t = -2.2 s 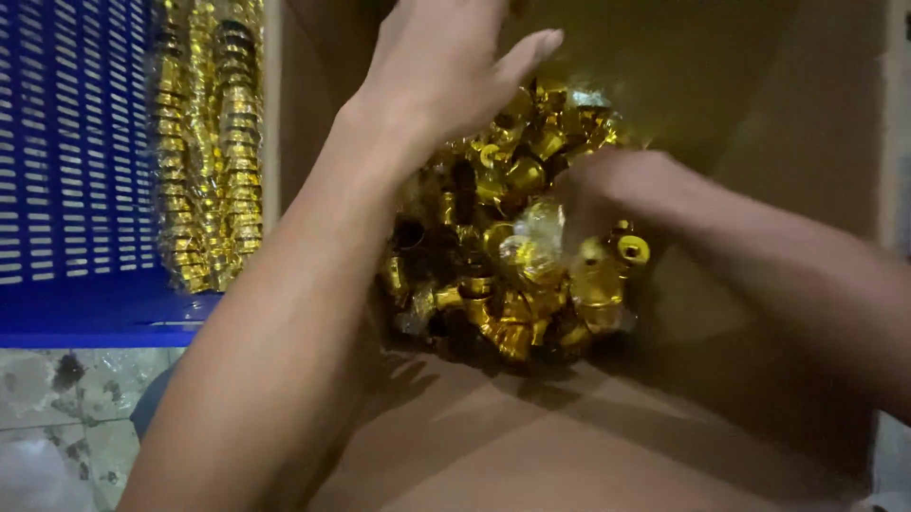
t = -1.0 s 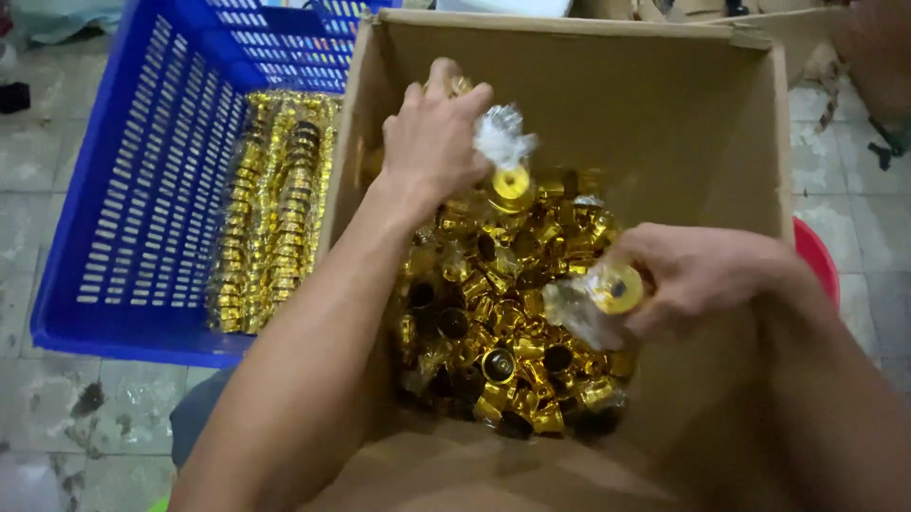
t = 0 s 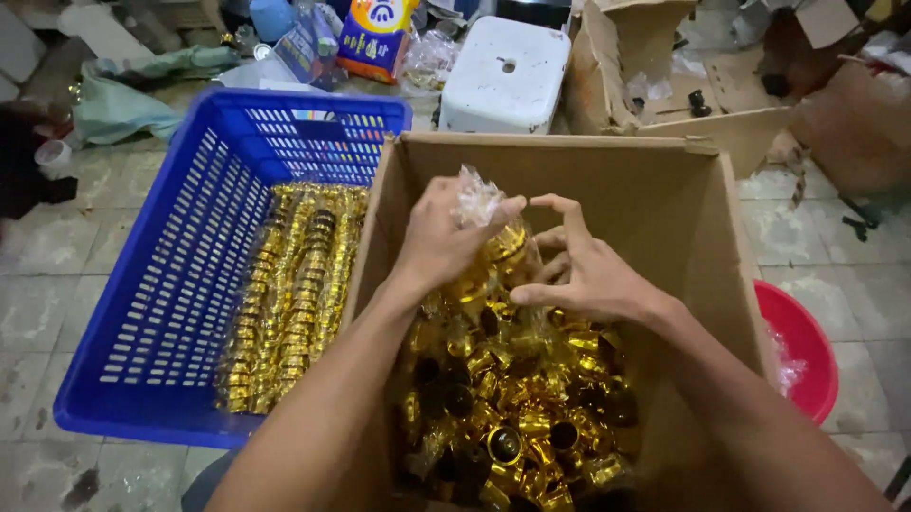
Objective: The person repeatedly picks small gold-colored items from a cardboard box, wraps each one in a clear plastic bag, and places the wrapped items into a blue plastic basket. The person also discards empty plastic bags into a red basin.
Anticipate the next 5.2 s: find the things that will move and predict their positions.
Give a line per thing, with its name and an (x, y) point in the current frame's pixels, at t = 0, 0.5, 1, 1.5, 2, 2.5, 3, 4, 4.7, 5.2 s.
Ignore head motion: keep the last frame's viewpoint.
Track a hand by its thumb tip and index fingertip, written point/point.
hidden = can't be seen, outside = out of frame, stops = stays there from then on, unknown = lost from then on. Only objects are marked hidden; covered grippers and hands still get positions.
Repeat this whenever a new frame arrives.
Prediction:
clear plastic bag of gold caps: (524, 263) (653, 241) (545, 214) (592, 183) (559, 217) (546, 260) (547, 274) (532, 262) (542, 248) (739, 186)
clear plastic bag of gold caps: (484, 228) (465, 248) (498, 281) (482, 291) (477, 306) (488, 300) (500, 295) (476, 275) (472, 289) (468, 289)
left hand: (520, 206)/(484, 207) (467, 239)/(476, 224) (520, 207)/(517, 178) (540, 227)/(520, 257) (554, 247)/(532, 225) (539, 230)/(550, 216) (570, 250)/(565, 205) (516, 188)/(523, 209) (513, 208)/(522, 214) (481, 200)/(486, 215)
right hand: (511, 313)/(529, 216) (701, 186)/(677, 186) (552, 237)/(556, 190) (645, 154)/(636, 173) (599, 183)/(578, 150) (560, 219)/(534, 195) (557, 213)/(544, 170) (563, 215)/(561, 213) (581, 204)/(577, 203) (753, 232)/(730, 204)

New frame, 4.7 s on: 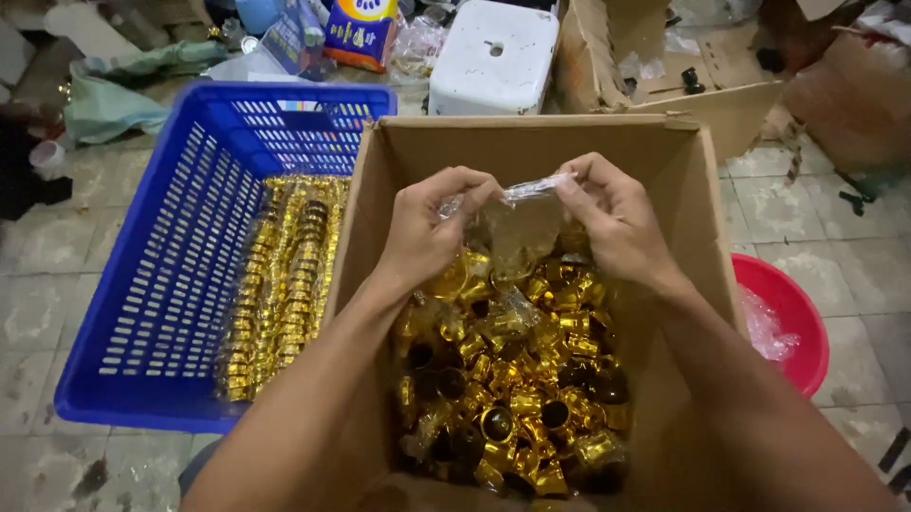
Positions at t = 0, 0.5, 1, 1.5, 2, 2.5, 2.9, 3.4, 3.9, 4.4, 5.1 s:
clear plastic bag of gold caps: (521, 228) (719, 161) (706, 341) (696, 339) (780, 332) stops
clear plastic bag of gold caps: (453, 270) (450, 271) (485, 284) (449, 314) (554, 234) (531, 206) (502, 256) (476, 271) (489, 244) (500, 235) (518, 234)
left hand: (490, 188)/(499, 194) (458, 181)/(466, 198) (490, 311)/(471, 285) (446, 319)/(452, 291) (507, 222)/(516, 216) (492, 238)/(487, 192) (512, 254)/(511, 166) (499, 196)/(506, 209) (496, 186)/(517, 203) (500, 188)/(490, 210) (507, 201)/(497, 232)
right hand: (559, 183)/(555, 183) (734, 206)/(710, 179) (691, 351)/(743, 321) (675, 350)/(691, 342) (750, 230)/(750, 226) (578, 154)/(585, 165) (536, 215)/(524, 189) (512, 233)/(505, 212) (506, 228)/(511, 232) (516, 216)/(527, 223) (524, 219)/(538, 171)

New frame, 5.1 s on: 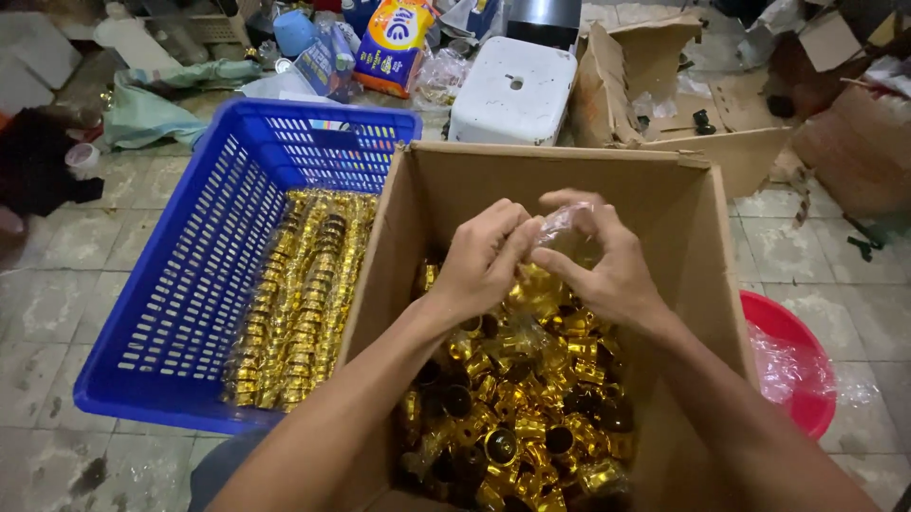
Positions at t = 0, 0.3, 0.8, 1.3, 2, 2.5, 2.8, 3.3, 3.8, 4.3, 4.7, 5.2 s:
clear plastic bag of gold caps: (544, 256) (501, 229) (509, 216) (552, 260) (816, 302) (686, 380) (663, 389) (731, 367) hidden hidden hidden hidden
left hand: (536, 224)/(523, 253) (473, 180)/(481, 218) (471, 182)/(484, 216) (556, 251)/(542, 254) (534, 296)/(492, 288) (466, 278)/(456, 274) unknown
right hand: (550, 242)/(566, 199) (522, 296)/(530, 289) (525, 273)/(522, 282) (554, 290)/(534, 206) (787, 323)/(790, 304) (654, 401)/(669, 378) (640, 393)/(648, 390) (720, 367)/(699, 344) (508, 300)/(514, 301) (446, 419)/(422, 402) (523, 415)/(524, 415) (438, 442)/(441, 436)

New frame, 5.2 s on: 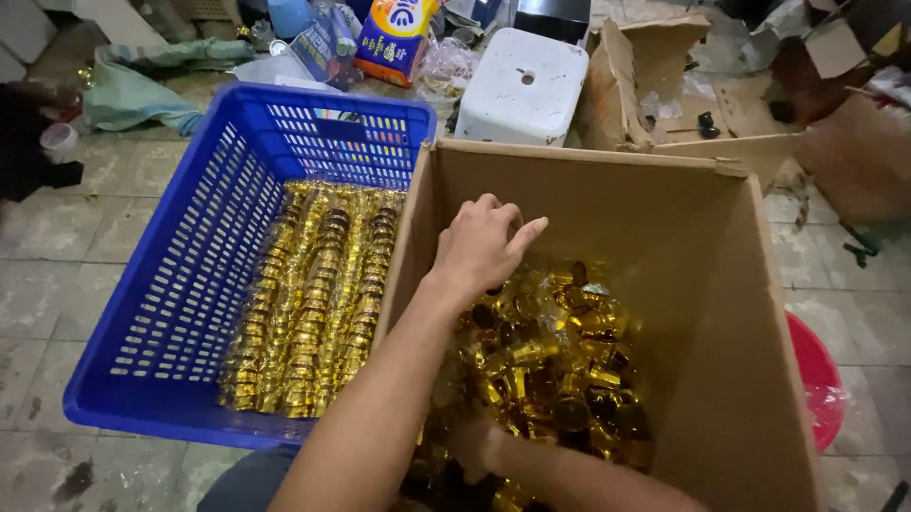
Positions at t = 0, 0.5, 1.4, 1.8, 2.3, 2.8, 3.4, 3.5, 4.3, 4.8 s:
clear plastic bag of gold caps: hidden hidden (599, 224) (596, 209) (539, 220) (577, 249) (537, 228) (525, 227) (546, 240) (552, 231)
left hand: (542, 223)/(514, 236) (545, 228)/(518, 239) (573, 270)/(562, 241) (575, 269)/(555, 229) (507, 174)/(503, 166) (580, 235)/(583, 200) (569, 203)/(558, 197) (557, 196)/(544, 197) (545, 185)/(545, 201) (570, 217)/(548, 189)
right hand: (457, 445)/(459, 438) (493, 448)/(477, 421) (642, 186)/(616, 189) (666, 183)/(650, 188) (591, 269)/(587, 287) (602, 238)/(576, 202) (572, 237)/(572, 238) (556, 253)/(565, 245) (534, 286)/(551, 279) (573, 230)/(576, 204)

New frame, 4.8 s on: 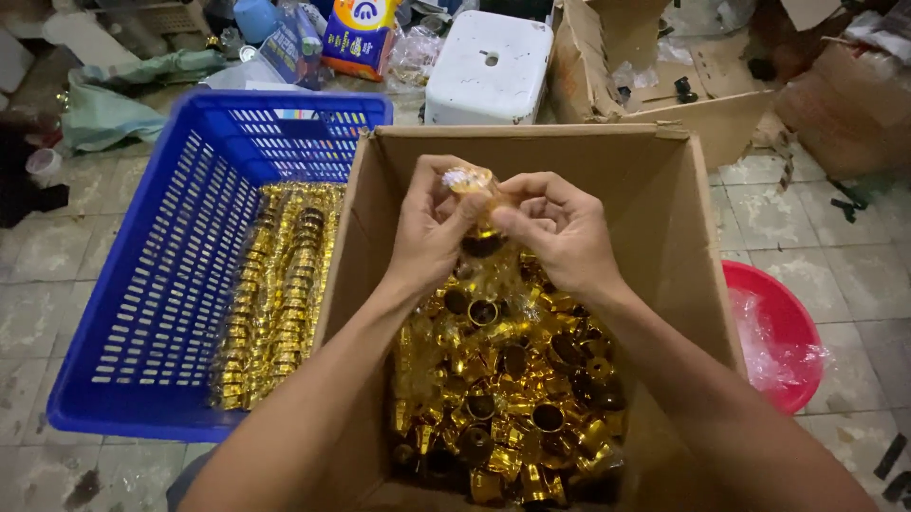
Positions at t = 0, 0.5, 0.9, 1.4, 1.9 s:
clear plastic bag of gold caps: (478, 210) (483, 216) (508, 240) (524, 231) (492, 248)
left hand: (490, 195)/(472, 169) (510, 217)/(482, 186) (518, 220)/(513, 190) (510, 200)/(506, 172) (479, 174)/(485, 207)
right hand: (497, 207)/(501, 182) (513, 188)/(517, 195) (532, 190)/(533, 199) (561, 170)/(557, 180) (517, 203)/(522, 211)

